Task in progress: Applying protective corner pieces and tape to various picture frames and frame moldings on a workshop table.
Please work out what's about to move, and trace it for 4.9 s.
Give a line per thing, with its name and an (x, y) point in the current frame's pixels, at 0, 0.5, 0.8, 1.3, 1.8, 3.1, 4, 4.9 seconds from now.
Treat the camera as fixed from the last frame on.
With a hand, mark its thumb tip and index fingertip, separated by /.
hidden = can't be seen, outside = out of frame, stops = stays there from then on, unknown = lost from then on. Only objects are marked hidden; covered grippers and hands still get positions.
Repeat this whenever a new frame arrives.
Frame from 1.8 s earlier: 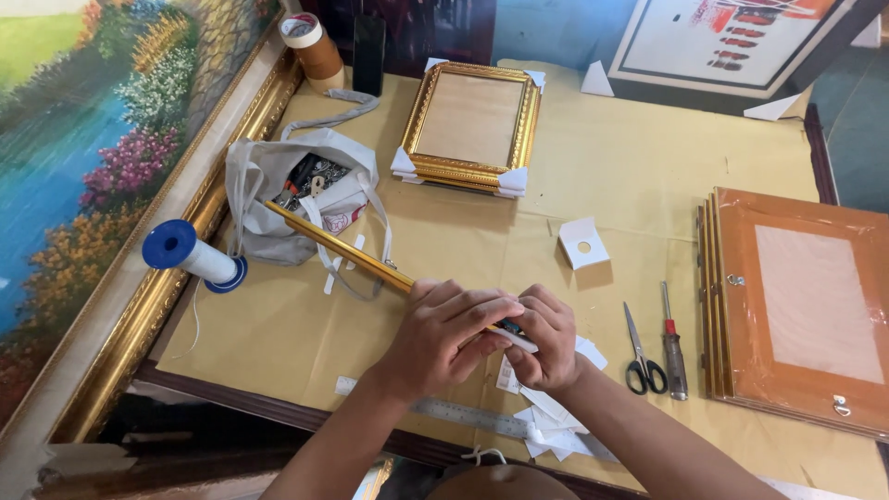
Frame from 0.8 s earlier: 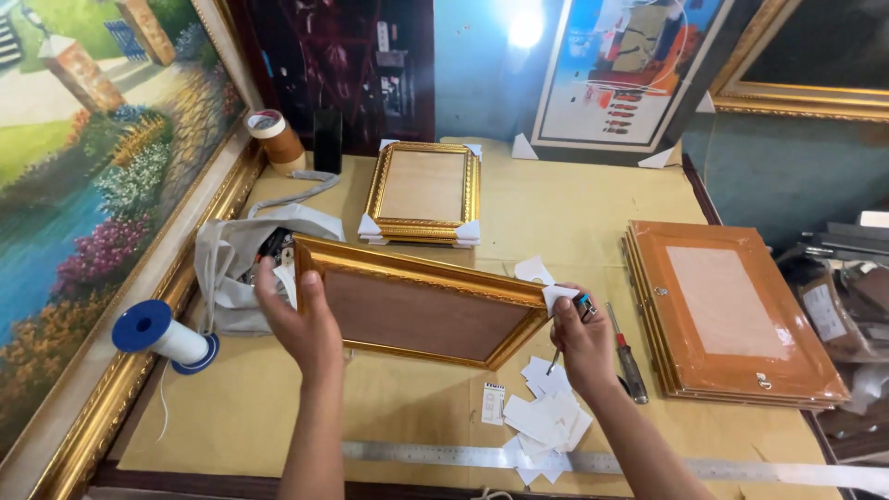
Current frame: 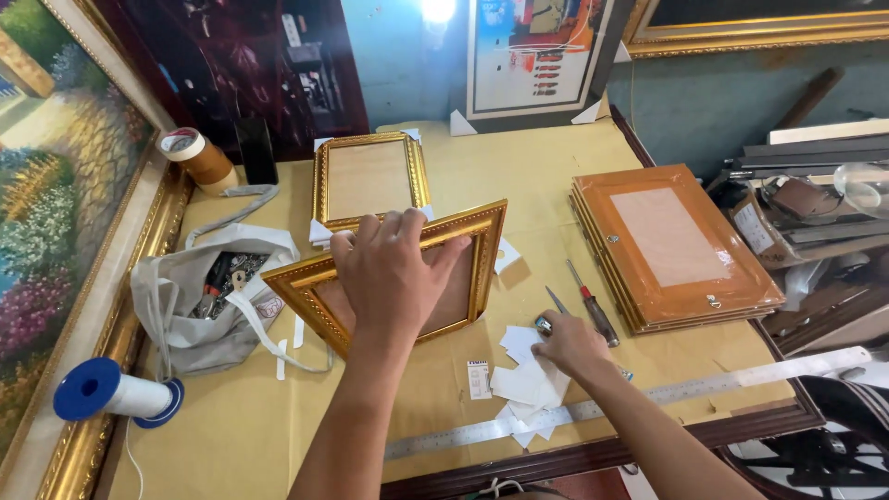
gold picture frame: (396, 282) (399, 275) (408, 275) (408, 275) (409, 277) (400, 304) (435, 369) (421, 385)
small blue metal stapler: (546, 326) (569, 262) (558, 227) (538, 226) (552, 226) (552, 248) (593, 337) (546, 344)
white paper corner piece: hidden (531, 261) (515, 223) (496, 219) (502, 211) (515, 235) (557, 345) (543, 387)
left hand: (466, 240)/(423, 226) (464, 231)/(422, 221) (471, 238)/(428, 221) (510, 236)/(475, 203) (513, 218)/(465, 215) (516, 240)/(516, 226) (566, 354)/(541, 342) (535, 390)/(525, 388)
right hand: (530, 347)/(537, 327) (540, 266)/(548, 269) (535, 224)/(539, 229) (511, 220)/(512, 223) (515, 216)/(530, 221) (505, 250)/(536, 230) (573, 342)/(556, 331) (554, 371)/(536, 341)

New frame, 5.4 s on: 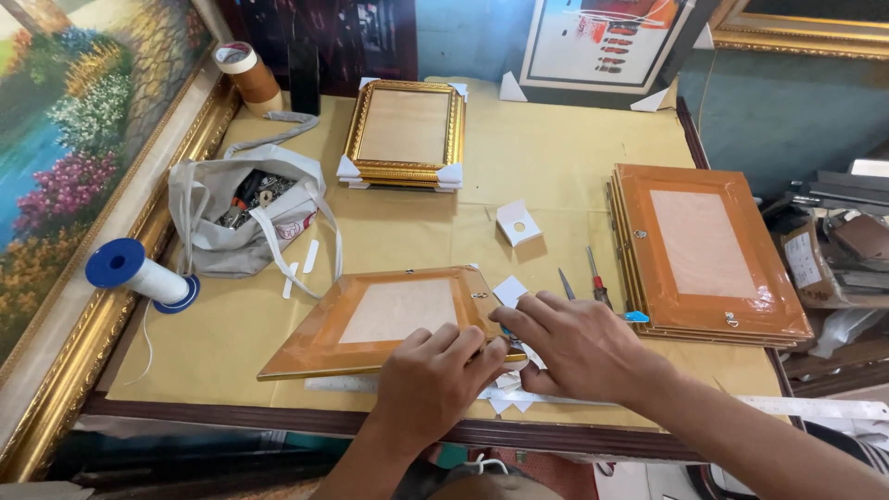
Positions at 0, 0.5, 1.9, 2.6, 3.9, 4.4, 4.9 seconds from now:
gold picture frame: (393, 321) (392, 320) (361, 290) (396, 221) (413, 197) (409, 203) (403, 191)
small blue metal stapler: (514, 337) (513, 341) (556, 298) (556, 219) (544, 181) (532, 181) (546, 181)
white paper corner piece: hidden hidden (501, 306) (506, 207) (503, 160) (496, 178) (504, 191)
left hand: (506, 355)/(495, 343) (512, 358)/(492, 331) (496, 318)/(466, 297) (504, 206)/(492, 205) (509, 151)/(510, 144) (511, 164)/(504, 154) (503, 173)/(512, 166)
right hand: (526, 358)/(501, 313) (520, 356)/(506, 317) (503, 308)/(523, 291) (511, 227)/(525, 213) (510, 171)/(520, 142) (507, 174)/(514, 161) (514, 188)/(522, 182)

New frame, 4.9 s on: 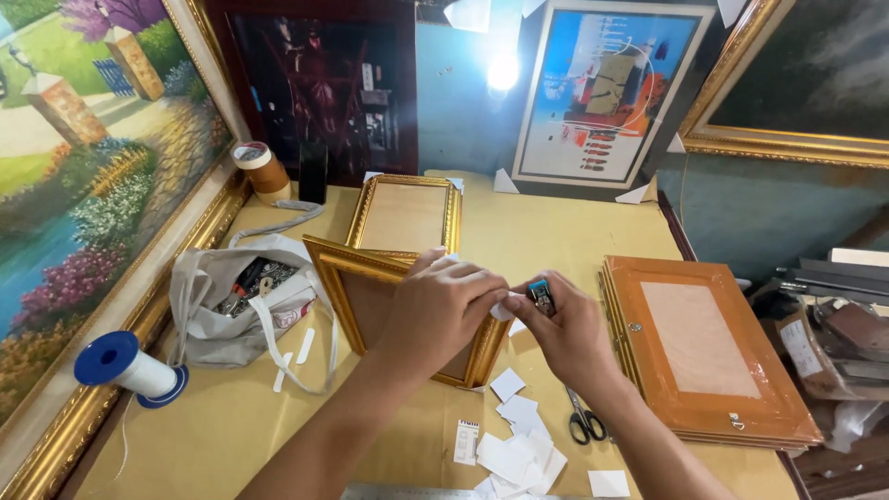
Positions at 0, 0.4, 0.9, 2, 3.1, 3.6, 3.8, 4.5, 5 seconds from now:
gold picture frame: (403, 311) (390, 323) (376, 341) (359, 365) (358, 365) (371, 327) (383, 314) (482, 314) (407, 339)
small blue metal stapler: (540, 296) (541, 311) (537, 333) (487, 394) (487, 398) (533, 363) (536, 338) (640, 339) (562, 365)
white paper corner piece: (500, 308) (499, 326) (493, 365) (494, 407) (478, 405) (488, 343) (493, 318) (614, 311) (532, 369)
left hand: (499, 295)/(508, 288) (496, 321)/(500, 307) (488, 365)/(490, 349) (477, 414)/(480, 395) (476, 413)/(480, 374) (490, 348)/(486, 331) (496, 321)/(490, 306) (422, 297)/(398, 304) (429, 318)/(405, 291)
right hand: (510, 302)/(517, 295) (506, 324)/(512, 320) (536, 322)/(530, 344) (483, 418)/(467, 382) (485, 412)/(475, 388) (493, 348)/(500, 341) (502, 322)/(509, 317) (630, 316)/(618, 316) (538, 373)/(547, 361)

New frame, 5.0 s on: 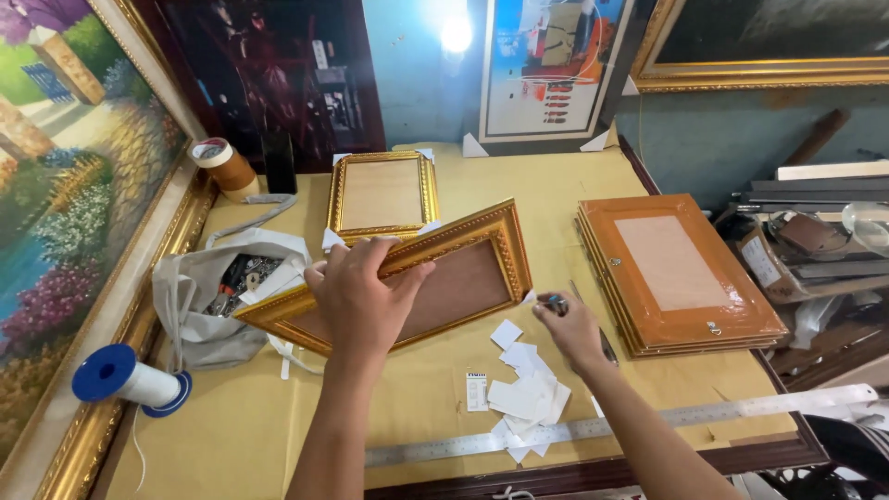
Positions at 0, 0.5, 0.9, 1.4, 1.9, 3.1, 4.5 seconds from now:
gold picture frame: (410, 289) (383, 323) (383, 317) (379, 317) (380, 315) (370, 325) (392, 381)
small blue metal stapler: (553, 303) (516, 320) (553, 294) (535, 266) (528, 271) (519, 294) (538, 334)
white paper corner piece: hidden (307, 384) (306, 380) (314, 371) (317, 366) (311, 372) hidden
white paper corner piece: (529, 296) (482, 341) (480, 337) (487, 329) stops
white paper corner piece: (506, 333) (505, 334) (518, 295) (498, 252) (498, 248) (491, 264) (529, 360)
left hand: (427, 266)/(400, 245) (418, 302)/(399, 280) (425, 293)/(398, 272) (498, 298)/(482, 245) (492, 267)/(486, 252) (491, 282)/(483, 266) (527, 379)/(511, 359)
right hand: (533, 313)/(538, 302) (499, 347)/(512, 316) (531, 293)/(535, 288) (503, 265)/(508, 249) (498, 269)/(504, 262) (496, 285)/(499, 265) (536, 350)/(531, 324)

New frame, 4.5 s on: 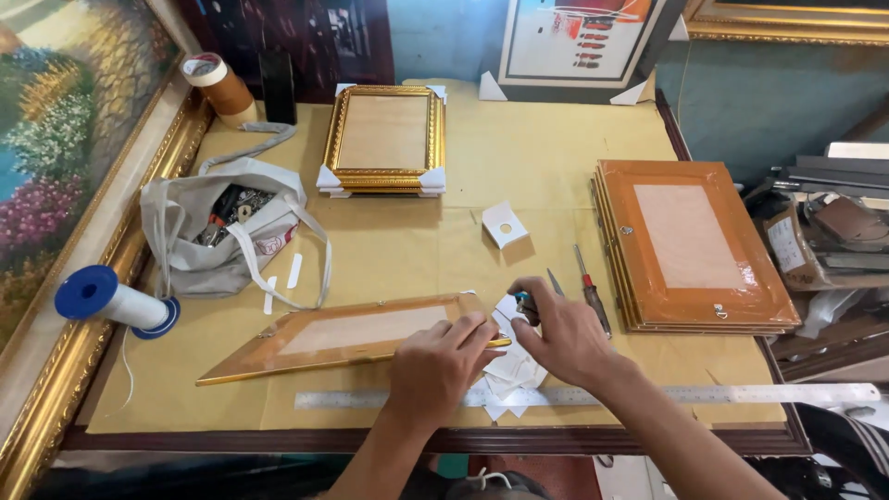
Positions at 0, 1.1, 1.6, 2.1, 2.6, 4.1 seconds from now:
gold picture frame: (361, 337) (368, 340) (363, 340) (339, 317) (345, 298) (362, 298)
small blue metal stapler: (525, 303) (509, 338) (506, 344) (538, 305) (533, 276) (507, 280)
white paper corner piece: (468, 293) (473, 293) (472, 297) (471, 312) (469, 329) (470, 338)
white paper corner piece: (500, 337) hidden hidden (494, 318) (483, 283) (477, 279)
left hand: (505, 350)/(490, 327) (499, 362)/(493, 342) (499, 365)/(492, 342) (492, 326)/(481, 313) (487, 280)/(478, 277) (485, 275)/(467, 247)
right hand: (520, 320)/(519, 292) (509, 356)/(493, 320) (508, 354)/(497, 327) (498, 326)/(500, 290) (504, 280)/(499, 271) (489, 275)/(487, 261)

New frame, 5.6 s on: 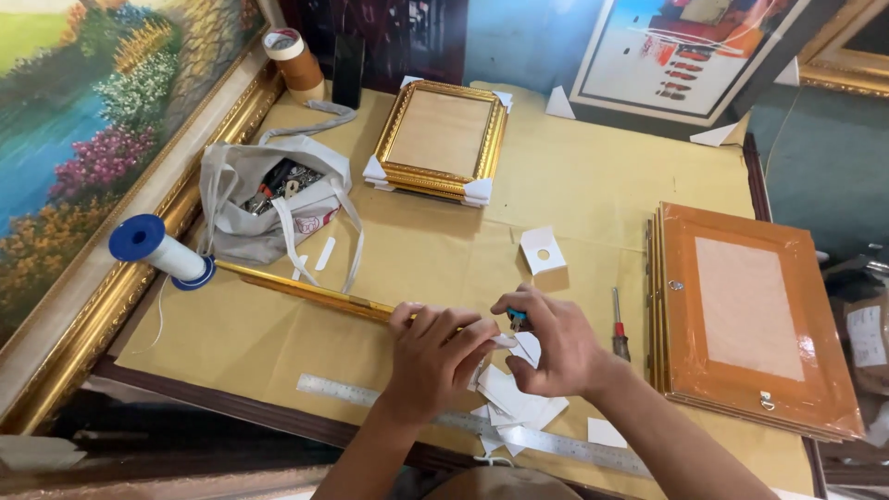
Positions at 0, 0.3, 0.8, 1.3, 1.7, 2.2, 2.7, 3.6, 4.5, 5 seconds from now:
small blue metal stapler: (518, 319) (503, 325) (505, 331) (525, 294) (509, 314) (504, 323) (505, 330) (503, 328) (499, 343) (534, 328)
white paper corner piece: (504, 340) (507, 341) (509, 342) (503, 339) (505, 339) (507, 340) (506, 341) (503, 339) (499, 351) (496, 362)
left hand: (495, 340)/(490, 332) (495, 340)/(492, 330) (495, 337)/(490, 331) (495, 341)/(492, 334) (496, 341)/(491, 331) (497, 346)/(498, 324) (500, 343)/(503, 304) (497, 345)/(501, 305) (497, 355)/(495, 317) (489, 362)/(484, 354)
right hand: (512, 357)/(501, 307) (505, 345)/(489, 316) (501, 341)/(485, 319) (523, 297)/(527, 319) (507, 346)/(496, 308) (497, 346)/(484, 315) (495, 347)/(492, 329) (494, 344)/(496, 332) (495, 359)/(486, 337) (522, 353)/(513, 320)

